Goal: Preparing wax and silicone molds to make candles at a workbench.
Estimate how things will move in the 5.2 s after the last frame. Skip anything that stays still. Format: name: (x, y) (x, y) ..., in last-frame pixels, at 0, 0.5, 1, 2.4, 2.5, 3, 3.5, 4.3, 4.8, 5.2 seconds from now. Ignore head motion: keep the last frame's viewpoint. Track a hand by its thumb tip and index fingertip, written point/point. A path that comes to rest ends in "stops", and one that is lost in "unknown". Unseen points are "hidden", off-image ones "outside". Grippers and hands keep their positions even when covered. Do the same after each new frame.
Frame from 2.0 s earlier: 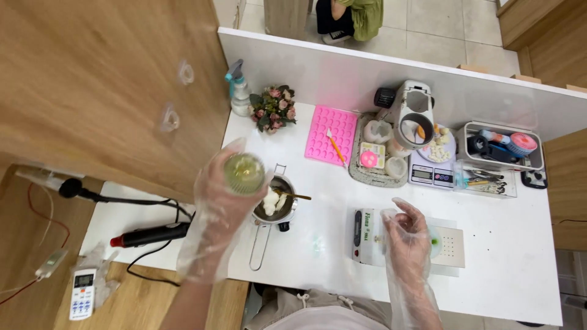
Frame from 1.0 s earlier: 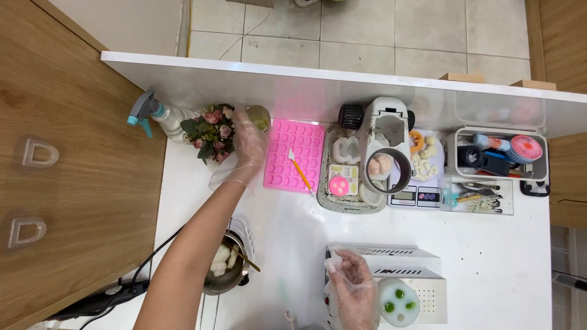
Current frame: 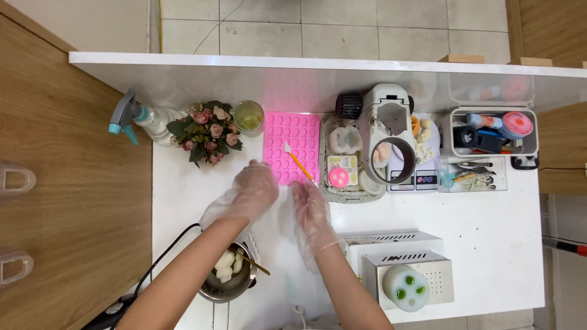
pale pink wax figure: (382, 152) (382, 152) (382, 152) (382, 152) (382, 152) (382, 152) (379, 171) (449, 170) (440, 158) (437, 145)
right hand: (309, 184)/(305, 181) (333, 268)/(323, 264) outside/(326, 329) outside outside (416, 230)/(426, 206) (369, 187)/(386, 159) (446, 182)/(452, 159) (447, 163)/(449, 146) (440, 161)/(444, 145)

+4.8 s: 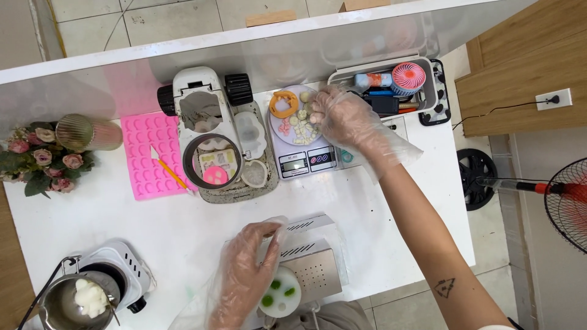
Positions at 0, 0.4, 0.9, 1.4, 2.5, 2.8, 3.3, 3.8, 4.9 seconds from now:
pale pink wax figure: (316, 114) (321, 99) (323, 102) (322, 102) (321, 108) stops
left hand: (276, 238)/(274, 226) (289, 239)/(290, 228) (279, 237)/(280, 227) (280, 237)/(281, 227) (279, 238)/(281, 226) (278, 241)/(279, 229) (304, 270)/(299, 258) outside (263, 286)/(262, 282)
right hand: (315, 119)/(316, 100) (319, 117)/(320, 98) (321, 109)/(324, 89) (319, 111)/(324, 88) (320, 110)/(327, 83) (369, 133)/(370, 113) (350, 212)/(358, 192) (403, 234)/(392, 211) (301, 155)/(283, 131)

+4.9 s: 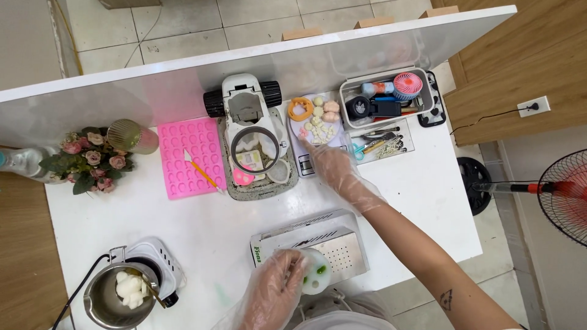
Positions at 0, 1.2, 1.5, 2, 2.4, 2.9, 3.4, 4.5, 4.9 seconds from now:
round pink silicone mold: (243, 175) (243, 175) (243, 175) (256, 172) (263, 188) (323, 288) outside (374, 329) (371, 311)
left hand: (304, 263)/(301, 262) (302, 267)/(298, 265) (281, 243)/(278, 241) (266, 182)/(244, 160) (276, 196)/(255, 181) (341, 309)/(312, 273) outside/(333, 317) (348, 328)/(367, 314) (349, 302)/(369, 284)
right hand: (320, 155)/(303, 135) (318, 160)/(311, 139) (323, 169)/(320, 148) (373, 205)/(373, 184) (369, 206)/(365, 187) (343, 271)/(332, 266) (363, 315)/(349, 305) (404, 317)/(379, 308) (399, 295)/(371, 281)

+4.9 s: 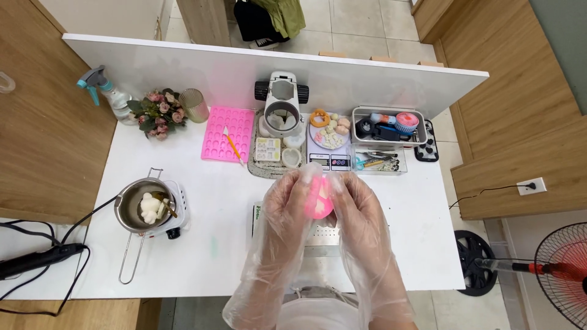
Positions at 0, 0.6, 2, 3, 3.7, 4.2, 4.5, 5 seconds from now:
round pink silicone mold: (318, 197) (310, 194) (312, 201) (297, 198) (297, 197) (294, 186) (304, 197) (297, 198)
left hand: (304, 174)/(320, 176) (299, 176)/(308, 188) (300, 179)/(304, 196) (282, 177)/(298, 169) (292, 176)/(305, 192) (284, 173)/(302, 181) (308, 180)/(310, 192) (297, 182)/(306, 198)
right hand: (337, 183)/(324, 184) (326, 182)/(318, 185) (331, 183)/(324, 188) (313, 190)/(305, 190) (316, 188)/(310, 187) (323, 180)/(314, 187) (329, 173)/(319, 185) (321, 185)/(310, 193)

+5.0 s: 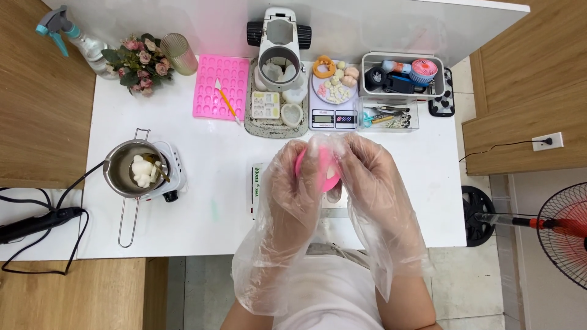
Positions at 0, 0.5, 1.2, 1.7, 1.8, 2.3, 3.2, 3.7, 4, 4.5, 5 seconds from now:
round pink silicone mold: (318, 169) (321, 170) (320, 175) (320, 156) (319, 156) (325, 154) (318, 148) (319, 146) (307, 142) (301, 137) (300, 139)
small white wax leaf: hidden hidden hidden hidden hidden (333, 164) (322, 157) (318, 158) (303, 150) (302, 141) (305, 144)
left hand: (315, 146)/(323, 164) (317, 149)/(323, 165) (323, 147)/(335, 168) (311, 146)/(333, 156) (315, 145)/(334, 155) (312, 144)/(331, 157) (301, 141)/(325, 144) (298, 140)/(322, 138) (286, 132)/(314, 160) (280, 131)/(309, 140) (279, 136)/(308, 147)
right hand: (339, 148)/(326, 158) (345, 151)/(334, 162) (341, 150)/(332, 165) (343, 142)/(334, 159) (344, 142)/(335, 160) (353, 142)/(334, 151) (338, 143)/(331, 153) (326, 149)/(328, 144) (335, 148)/(343, 132) (363, 130)/(367, 116) (344, 147)/(354, 134)

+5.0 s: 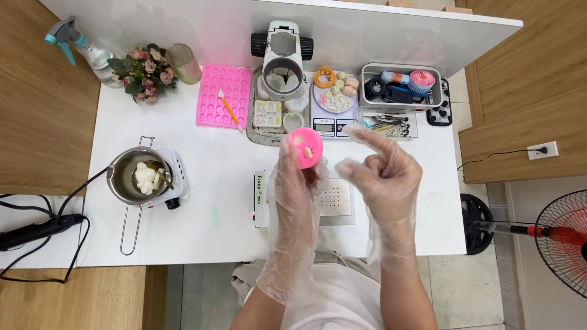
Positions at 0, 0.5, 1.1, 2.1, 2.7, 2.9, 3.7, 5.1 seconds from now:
round pink silicone mold: (304, 148) (309, 142) (307, 142) (299, 122) (282, 117) (278, 117) (287, 138) (344, 171)
small white wax leaf: (308, 152) (307, 152) (308, 151) (322, 123) hidden hidden hidden hidden
left hand: (283, 145)/(311, 155) (283, 153)/(307, 140) (291, 155)/(308, 147) (284, 122)/(304, 131) (271, 112)/(289, 130) (268, 113)/(287, 128) (271, 130)/(285, 142) (335, 149)/(352, 167)
right hand: (347, 156)/(356, 143) (316, 171)/(321, 150) (314, 165)/(318, 142) (325, 128)/(332, 114) (319, 90)/(322, 84) (316, 88)/(318, 82) (336, 90)/(335, 95) (369, 149)/(356, 170)

